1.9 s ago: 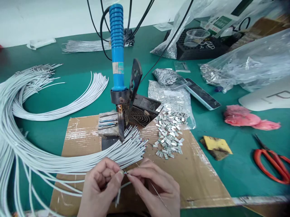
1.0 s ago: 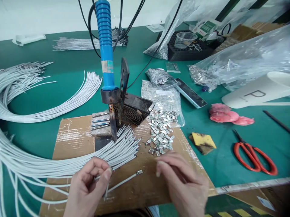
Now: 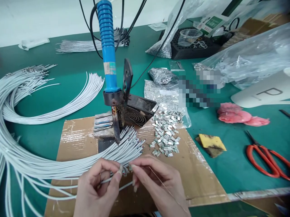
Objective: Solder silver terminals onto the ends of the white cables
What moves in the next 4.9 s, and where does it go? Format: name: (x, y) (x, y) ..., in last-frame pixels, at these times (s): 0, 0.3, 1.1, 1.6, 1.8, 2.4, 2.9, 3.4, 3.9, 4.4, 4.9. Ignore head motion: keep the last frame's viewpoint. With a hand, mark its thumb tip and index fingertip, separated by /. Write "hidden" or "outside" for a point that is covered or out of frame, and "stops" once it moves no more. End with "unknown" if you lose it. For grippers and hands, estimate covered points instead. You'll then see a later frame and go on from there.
thin solder wire: (161, 182) (157, 182) (156, 182) (147, 169) (147, 182) (143, 175) (143, 169) (143, 166) stops
white cable: (108, 180) (108, 179) (109, 177) (106, 168) (105, 166) (104, 160) (105, 157) (104, 153) stops
small silver terminal: (128, 168) (125, 170) (125, 169) (124, 160) (123, 157) (119, 149) (120, 146) stops
left hand: (122, 170)/(118, 177) (124, 170)/(119, 178) (124, 171)/(120, 176) (121, 161)/(117, 167) (119, 159)/(115, 164) (113, 152)/(114, 158) (115, 149)/(115, 154) (115, 144)/(115, 150) (112, 146)/(113, 152) stops
right hand: (132, 164)/(130, 167) (128, 167)/(125, 172) (131, 165)/(126, 167) (148, 159)/(148, 174) (140, 162)/(140, 174) (131, 156)/(133, 168) (131, 153)/(132, 163) (131, 149)/(133, 161) (131, 149)/(134, 161) (130, 149)/(132, 160) (129, 150)/(132, 160)

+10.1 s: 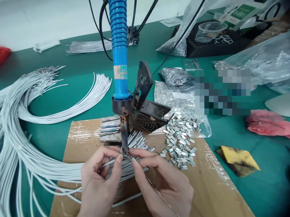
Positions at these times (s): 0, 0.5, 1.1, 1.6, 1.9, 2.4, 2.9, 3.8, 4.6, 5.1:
thin solder wire: (152, 184) (152, 183) (152, 185) (150, 185) (150, 184) (150, 185) (150, 186) (218, 192) hidden hidden
white cable: (109, 163) (109, 163) (109, 163) (109, 164) (110, 165) (109, 165) (109, 165) (127, 215) outside outside
white cable: hidden hidden hidden hidden hidden hidden hidden (130, 176) (128, 176) outside
small silver terminal: (126, 155) (126, 155) (127, 155) (126, 155) (126, 155) (126, 155) (126, 155) (144, 214) outside outside
left hand: (121, 155)/(121, 160) (120, 155)/(120, 161) (122, 154)/(121, 160) (123, 155)/(120, 160) (124, 154)/(121, 161) (124, 155)/(121, 161) (125, 155)/(121, 161) (122, 207)/(129, 214) (88, 194)/(96, 185) outside/(151, 211)
right hand: (135, 161)/(136, 171) (135, 161)/(134, 169) (135, 161)/(135, 169) (135, 162)/(133, 169) (135, 161)/(132, 167) (134, 162)/(131, 166) (135, 163)/(132, 169) (236, 180)/(193, 174) (219, 178)/(186, 176) (171, 166)/(170, 165)

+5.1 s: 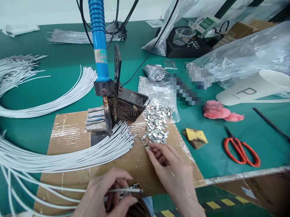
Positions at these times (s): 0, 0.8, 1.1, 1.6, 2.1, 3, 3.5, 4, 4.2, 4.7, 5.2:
thin solder wire: hidden (174, 178) (156, 175) (154, 176) (156, 180) (155, 183) (151, 183) (149, 184) (148, 182) (150, 181) (152, 180)
white cable: (123, 190) (119, 171) (119, 172) (121, 179) (121, 183) (119, 182) (120, 179) (118, 172) (118, 170) (120, 174) (123, 177)
small silver terminal: (147, 148) (144, 154) (128, 168) (127, 175) (129, 182) (127, 180) (125, 176) (123, 170) (123, 166) (124, 171) (126, 173)
left hand: (132, 196)/(132, 182) (129, 165)/(123, 175) (127, 166)/(122, 181) (126, 173)/(122, 190) (127, 178)/(122, 195) (125, 174)/(121, 193) (122, 172)/(120, 190) (117, 173)/(120, 177) (119, 171)/(121, 181) (120, 176)/(123, 183) (122, 178)/(126, 183)
right hand: (149, 147)/(148, 146) (145, 154)/(141, 153) (129, 169)/(124, 168) (125, 179)/(125, 178) (130, 181)/(125, 185) (128, 180)/(123, 184) (128, 175)/(124, 184) (125, 167)/(123, 178) (124, 166)/(122, 175) (126, 170)/(126, 178) (127, 167)/(130, 183)

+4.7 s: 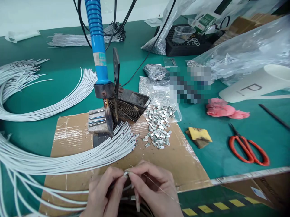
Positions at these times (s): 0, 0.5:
right hand: (129, 171)/(129, 179) (130, 168)/(133, 184)

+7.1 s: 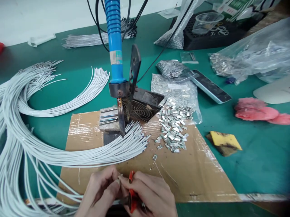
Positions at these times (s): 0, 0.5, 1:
red-handled scissors: (132, 194) (140, 198) (137, 197)
thin solder wire: (159, 200) (155, 210) hidden
left hand: (124, 176)/(118, 195) (121, 180)/(118, 199) (126, 181)/(117, 202)

